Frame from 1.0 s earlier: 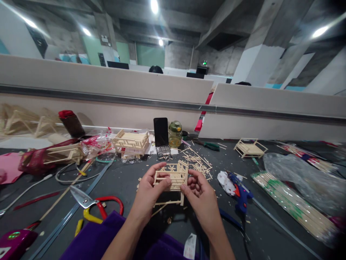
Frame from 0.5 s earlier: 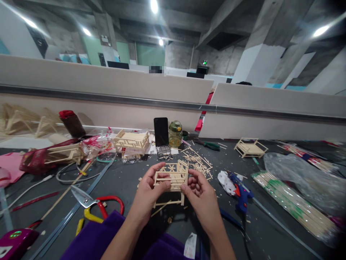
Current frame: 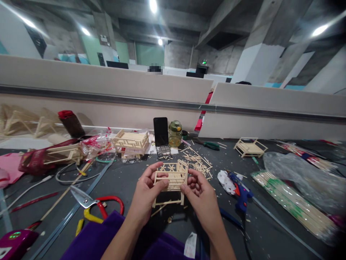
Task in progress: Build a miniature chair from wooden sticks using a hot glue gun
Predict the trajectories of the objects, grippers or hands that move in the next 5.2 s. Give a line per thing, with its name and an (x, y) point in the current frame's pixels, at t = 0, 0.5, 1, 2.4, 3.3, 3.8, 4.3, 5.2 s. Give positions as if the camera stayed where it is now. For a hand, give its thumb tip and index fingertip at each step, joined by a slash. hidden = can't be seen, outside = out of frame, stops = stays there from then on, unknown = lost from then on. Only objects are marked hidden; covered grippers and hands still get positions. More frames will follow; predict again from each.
miniature wooden stick chair: (171, 183) (171, 183) (170, 181) (160, 180) (161, 179) (164, 179) (166, 178) (165, 181)
left hand: (168, 178)/(162, 164) (168, 179)/(163, 164) (159, 187)/(161, 178) (158, 187)/(161, 180) (158, 182)/(161, 183) (159, 181)/(161, 182) stops
right hand: (182, 184)/(186, 171) (182, 183)/(186, 171) (184, 180)/(188, 171) (161, 185)/(157, 179) (161, 184)/(157, 179) (164, 184)/(159, 178) (165, 182)/(161, 180) (173, 179)/(167, 174)

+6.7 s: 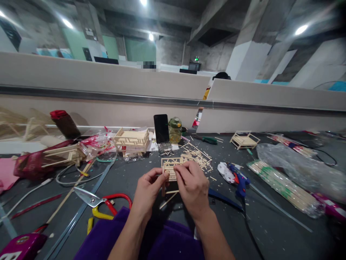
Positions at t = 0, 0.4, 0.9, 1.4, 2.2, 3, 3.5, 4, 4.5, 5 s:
right hand: (179, 171)/(174, 168) (179, 170)/(174, 168) (178, 171)/(173, 169) (178, 171)/(173, 170) (178, 172)/(173, 170) (178, 173)/(172, 170) (181, 173)/(174, 168) (204, 169)/(200, 167) (194, 172)/(192, 171) (191, 174)/(190, 165)

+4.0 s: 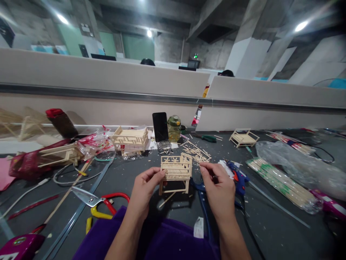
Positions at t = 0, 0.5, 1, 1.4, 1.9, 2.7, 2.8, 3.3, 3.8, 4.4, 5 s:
right hand: (204, 168)/(200, 165) (193, 171)/(192, 170) (191, 172)/(190, 163) (172, 179)/(168, 178) (170, 174)/(165, 174) (180, 175)/(175, 174) (182, 175)/(177, 174) (191, 175)/(185, 174) (191, 176)/(186, 175) (191, 175)/(185, 175) (182, 209)/(178, 214)

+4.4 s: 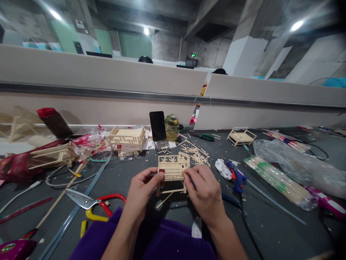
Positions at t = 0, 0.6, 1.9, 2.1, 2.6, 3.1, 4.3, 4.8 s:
miniature wooden stick chair: (173, 172) (173, 171) (179, 164) (179, 165) (179, 165) (178, 163) (171, 168) (162, 167)
left hand: (165, 173)/(164, 172) (165, 173)/(164, 172) (181, 163)/(185, 158) (181, 163)/(184, 158) (180, 163)/(184, 159) (180, 163)/(178, 163) (159, 169)/(153, 160) (158, 169)/(158, 164)
right hand: (188, 175)/(183, 175) (179, 210)/(176, 215) (184, 177)/(180, 172) (184, 177)/(180, 172) (184, 176)/(180, 173) (184, 175)/(180, 172) (182, 174)/(180, 173) (170, 164)/(167, 163)

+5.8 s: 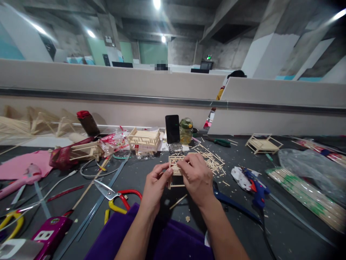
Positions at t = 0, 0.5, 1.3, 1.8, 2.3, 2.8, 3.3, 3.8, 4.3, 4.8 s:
miniature wooden stick chair: (177, 170) (178, 170) (184, 168) stops
left hand: (174, 169)/(174, 164) (175, 169)/(174, 165) (177, 164)/(177, 167) (177, 166)/(177, 170) (176, 166)/(176, 171) (176, 166)/(177, 170) (177, 167)/(177, 166) stops
right hand: (183, 165)/(178, 168) (183, 165)/(178, 167) (198, 164)/(193, 152) (192, 166)/(186, 158) (191, 167)/(185, 161) (205, 166)/(201, 157) (200, 169)/(194, 165) (198, 166)/(192, 165) (197, 166)/(190, 165) (211, 188)/(207, 190)

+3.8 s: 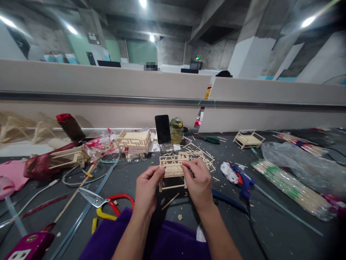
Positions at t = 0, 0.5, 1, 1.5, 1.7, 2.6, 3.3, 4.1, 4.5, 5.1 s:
right hand: (187, 165)/(181, 164) (186, 165)/(180, 165) (200, 185)/(196, 187) (187, 211)/(182, 215) (184, 211)/(179, 215) (185, 167)/(184, 169) (193, 169)/(189, 164) (188, 167)/(185, 165) (189, 167)/(185, 165) (191, 167)/(186, 166)

